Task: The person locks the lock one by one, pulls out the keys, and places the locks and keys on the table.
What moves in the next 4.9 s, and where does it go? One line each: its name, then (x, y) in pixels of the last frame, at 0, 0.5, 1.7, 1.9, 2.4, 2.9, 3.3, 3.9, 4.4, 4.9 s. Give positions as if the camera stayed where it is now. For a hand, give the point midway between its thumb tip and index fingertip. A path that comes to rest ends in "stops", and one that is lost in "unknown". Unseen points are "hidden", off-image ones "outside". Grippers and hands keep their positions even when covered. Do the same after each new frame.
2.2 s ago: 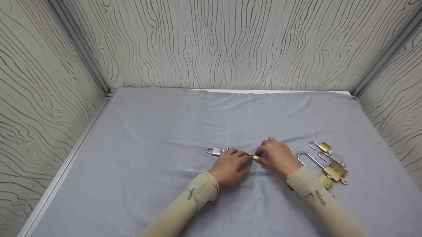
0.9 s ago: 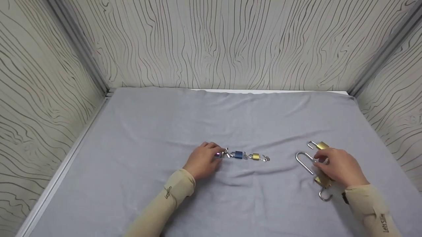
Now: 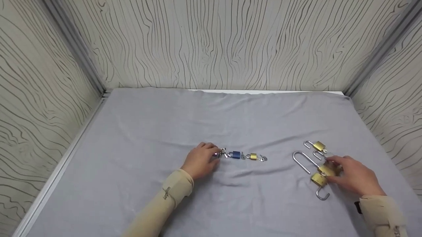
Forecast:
large long-shackle brass padlock: (323, 167) (324, 168) (261, 147) (248, 148) (250, 146) (246, 151) (243, 153) stops
large silver key: hidden hidden hidden hidden (266, 149) (263, 152) (261, 155) (259, 157) stops
left hand: (226, 160) (225, 162) (239, 155) (235, 159) (235, 153) (231, 150) stops
right hand: (332, 175) (333, 174) (271, 149) (257, 151) (254, 153) (252, 159) (248, 160) (246, 162) (248, 161) (262, 163)

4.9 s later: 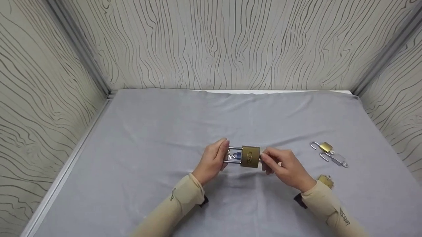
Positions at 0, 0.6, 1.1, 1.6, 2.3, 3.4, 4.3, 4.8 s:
large long-shackle brass padlock: (245, 156) (240, 152) (241, 154) (242, 155) (242, 154) (245, 150) (245, 137) (244, 140)
large silver key: (262, 158) (277, 154) (268, 146) (261, 141) (262, 147) hidden hidden hidden
left hand: (233, 154) (228, 151) (230, 151) (231, 152) (230, 151) (234, 149) stops
right hand: (267, 165) (284, 164) (276, 154) (268, 150) (267, 158) (253, 156) (251, 145) (249, 149)

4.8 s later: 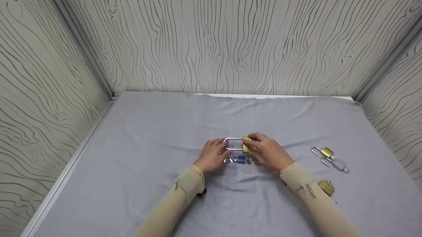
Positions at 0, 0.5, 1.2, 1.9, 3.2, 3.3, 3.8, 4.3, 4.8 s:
medium brass padlock: (327, 188) (327, 188) (327, 188) (327, 188) (324, 181) (323, 175) (278, 163) (247, 161) (245, 154)
left hand: (234, 151) (234, 155) (234, 156) (215, 151) (218, 155) (219, 155) (226, 156) (246, 161) (248, 167)
right hand: (250, 153) (249, 155) (251, 155) (305, 157) (322, 181) (320, 176) (276, 166) (249, 164) (250, 157)

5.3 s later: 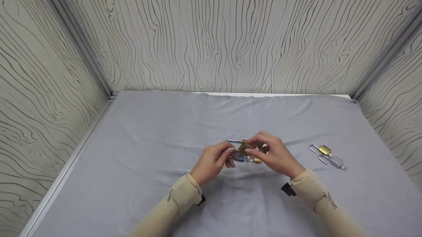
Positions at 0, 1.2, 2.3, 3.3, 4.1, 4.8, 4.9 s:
medium brass padlock: (244, 149) (247, 147) (244, 152) (239, 150) (219, 143) (210, 141) (210, 141)
medium silver key: hidden (259, 147) (255, 153) (249, 151) (244, 140) (218, 138) (218, 139)
left hand: (242, 158) (243, 160) (241, 157) (245, 154) (225, 146) (216, 144) (216, 144)
right hand: (250, 154) (251, 153) (248, 159) (251, 153) (249, 146) (224, 145) (224, 146)

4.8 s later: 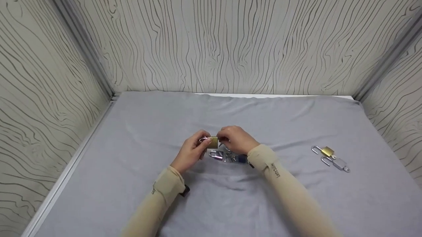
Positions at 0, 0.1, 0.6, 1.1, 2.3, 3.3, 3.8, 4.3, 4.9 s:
smaller brass padlock: (326, 151) (326, 151) (326, 151) (326, 151) (326, 151) (326, 151) (326, 151) (326, 149) (319, 141)
left hand: (218, 146) (218, 146) (219, 147) (221, 144) (211, 147) (213, 151) (222, 158) (224, 162) (224, 162)
right hand: (226, 146) (226, 148) (227, 142) (222, 148) (216, 147) (226, 148) (280, 143) (326, 153) (320, 146)

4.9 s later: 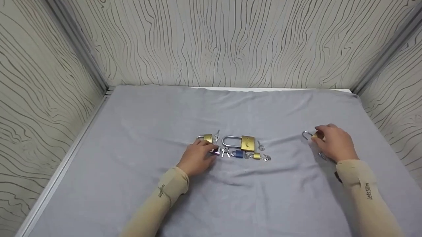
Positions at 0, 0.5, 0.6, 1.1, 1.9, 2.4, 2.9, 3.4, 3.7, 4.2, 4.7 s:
smaller brass padlock: (317, 136) (270, 132) (261, 135) (244, 142) (241, 144) (240, 144) (240, 147) (239, 146) (238, 144) stops
small silver key: hidden hidden hidden hidden hidden hidden hidden (249, 148) (252, 145) (261, 143) (265, 164)
left hand: (222, 157) (232, 154) (237, 155) (245, 154) (239, 150) (242, 149) (244, 152) (243, 152) stops
right hand: (318, 140) (272, 136) (263, 140) (248, 146) (243, 150) (242, 149) (242, 151) (252, 155) (257, 152) (266, 149) (270, 171)

